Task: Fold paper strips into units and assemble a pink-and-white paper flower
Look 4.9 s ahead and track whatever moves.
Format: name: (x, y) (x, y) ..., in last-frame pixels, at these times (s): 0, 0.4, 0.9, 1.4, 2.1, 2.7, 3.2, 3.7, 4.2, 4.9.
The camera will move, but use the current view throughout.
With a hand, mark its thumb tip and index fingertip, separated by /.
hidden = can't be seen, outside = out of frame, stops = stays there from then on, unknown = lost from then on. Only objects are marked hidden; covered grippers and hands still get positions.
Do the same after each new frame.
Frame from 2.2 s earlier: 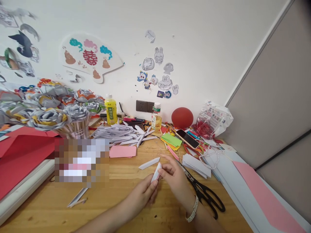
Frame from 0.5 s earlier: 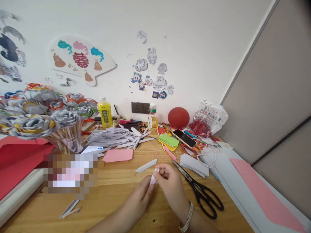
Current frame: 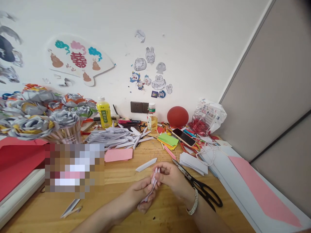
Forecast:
bundle of folded paper strips: (153, 183) (151, 188) (146, 181) hidden hidden (141, 176) (137, 183) (134, 175) (132, 168) (131, 169)
folded pink paper strip: (170, 153) (170, 153) (170, 153) (170, 153) (170, 153) (170, 153) (170, 153) (168, 150) (151, 160) (141, 165)
left hand: (156, 184)/(156, 192) (156, 192)/(158, 195) (145, 184)/(147, 189) (94, 155)/(92, 159) unknown
right hand: (153, 174)/(153, 172) (149, 177)/(154, 176) (146, 182)/(148, 176) (157, 171)/(154, 170) (157, 173)/(153, 173) (148, 176)/(147, 174) (151, 175)/(151, 175) (170, 158)/(166, 156) (158, 166)/(152, 161) (149, 177)/(142, 173)

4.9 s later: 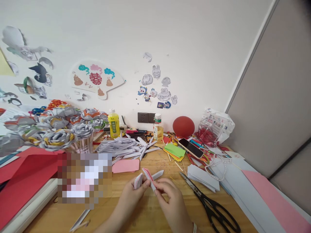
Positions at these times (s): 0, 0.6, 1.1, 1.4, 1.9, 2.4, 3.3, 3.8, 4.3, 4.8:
bundle of folded paper strips: (138, 181) (136, 179) (134, 179) (124, 172) (121, 170) (122, 170) (132, 176) (131, 175) (129, 173) (131, 174)
folded pink paper strip: (149, 177) (150, 180) (143, 176) (138, 175) (135, 171) (136, 172) (142, 178) stops
folded white paper strip: hidden hidden hidden hidden hidden (134, 154) (147, 173) (150, 170) (158, 170) (153, 168)
left hand: (153, 178)/(149, 187) (146, 172)/(145, 186) (147, 173)/(144, 182) (135, 165)/(131, 178) (131, 163)/(127, 174) (133, 163)/(129, 174) (146, 171)/(139, 180) (145, 170)/(141, 177) (142, 168)/(141, 174) (145, 170)/(143, 176)
right hand: (157, 191)/(149, 186) (159, 190)/(151, 189) (153, 188)/(145, 189) (144, 157)/(139, 156) (128, 156)/(126, 156) (139, 155)/(138, 157) (150, 181)/(147, 185) (153, 181)/(148, 169) (163, 169)/(161, 174) (159, 172)/(156, 169)

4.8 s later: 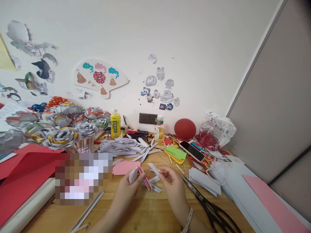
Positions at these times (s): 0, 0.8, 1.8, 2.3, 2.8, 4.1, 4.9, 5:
left hand: (147, 172)/(145, 178) (148, 172)/(144, 165) (143, 168)/(139, 163) (142, 169)/(136, 169) (144, 172)/(139, 171) (143, 171)/(138, 165) (142, 170)/(138, 169) (140, 169)/(136, 170)
right hand: (161, 174)/(159, 171) (150, 185)/(142, 180) (148, 192)/(144, 184) (152, 178)/(147, 175) (136, 155)/(136, 155) (149, 180)/(148, 186) (146, 187)/(141, 185) (147, 192)/(140, 186)

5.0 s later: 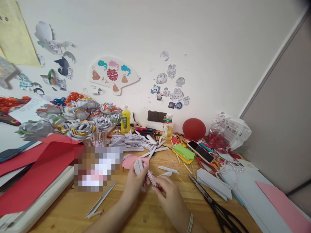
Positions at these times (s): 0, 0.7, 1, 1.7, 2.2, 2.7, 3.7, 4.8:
bundle of folded paper strips: (142, 170) (143, 170) (148, 173) (148, 175) (146, 171) (149, 176) (146, 173) (146, 177)
left hand: (149, 165)/(145, 166) (152, 168)/(147, 167) (149, 163)/(152, 168) (147, 165)/(150, 169) (147, 166)/(152, 175) (149, 166)/(154, 171) (145, 164)/(150, 164) (150, 165)/(153, 172)
right hand: (155, 187)/(149, 181) (154, 182)/(149, 184) (159, 175)/(154, 177) (158, 182)/(151, 180) (149, 187)/(143, 178) (149, 181)/(146, 186) (154, 183)/(149, 178) (150, 186)/(147, 171)

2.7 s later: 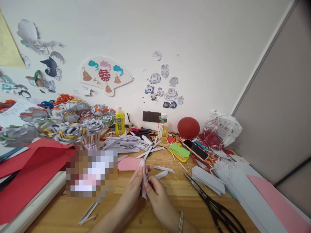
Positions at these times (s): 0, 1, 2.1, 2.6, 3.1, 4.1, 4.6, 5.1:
bundle of folded paper strips: (144, 177) (141, 174) (141, 178) (142, 180) (141, 180) (143, 180) (146, 183) (151, 173)
left hand: (144, 167)/(149, 171) (140, 166)/(145, 165) (144, 165)/(148, 173) (144, 165)/(144, 173) (142, 165)/(141, 174) (145, 165)/(148, 170) (151, 183)/(155, 192) (156, 173)/(156, 177)
right hand: (144, 182)/(141, 187) (150, 184)/(145, 179) (146, 187)/(143, 172) (147, 190)/(142, 174) (144, 189)/(140, 180) (142, 190)/(138, 189) (152, 195)/(151, 207) (151, 179)/(150, 189)

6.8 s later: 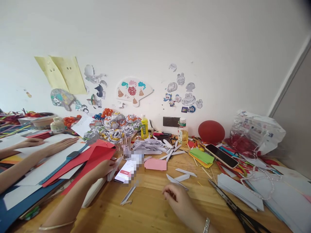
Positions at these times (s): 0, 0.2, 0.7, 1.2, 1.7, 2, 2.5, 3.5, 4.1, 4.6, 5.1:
bundle of folded paper strips: (115, 168) (116, 169) (114, 167) (131, 156) (157, 161) (158, 163) (158, 162) (157, 162) (168, 164) (182, 178) (174, 180)
black elastic band: hidden hidden hidden hidden (161, 165) (162, 165) (163, 164) (164, 163) (180, 166) (191, 182) (193, 182)
left hand: (121, 165)/(117, 171) (124, 162)/(123, 164) (121, 159)/(119, 163) (137, 153)/(134, 160) (162, 158)/(158, 164) (164, 160)/(161, 165) unknown
right hand: (166, 193)/(162, 196) (167, 193)/(162, 197) (167, 195)/(162, 198) (169, 192)/(164, 195) (175, 185)/(169, 183) (174, 186)/(168, 186) (172, 179)/(167, 177) (164, 167)/(165, 168) (190, 164)/(187, 168) (191, 187)/(191, 192) (212, 217)/(195, 231)

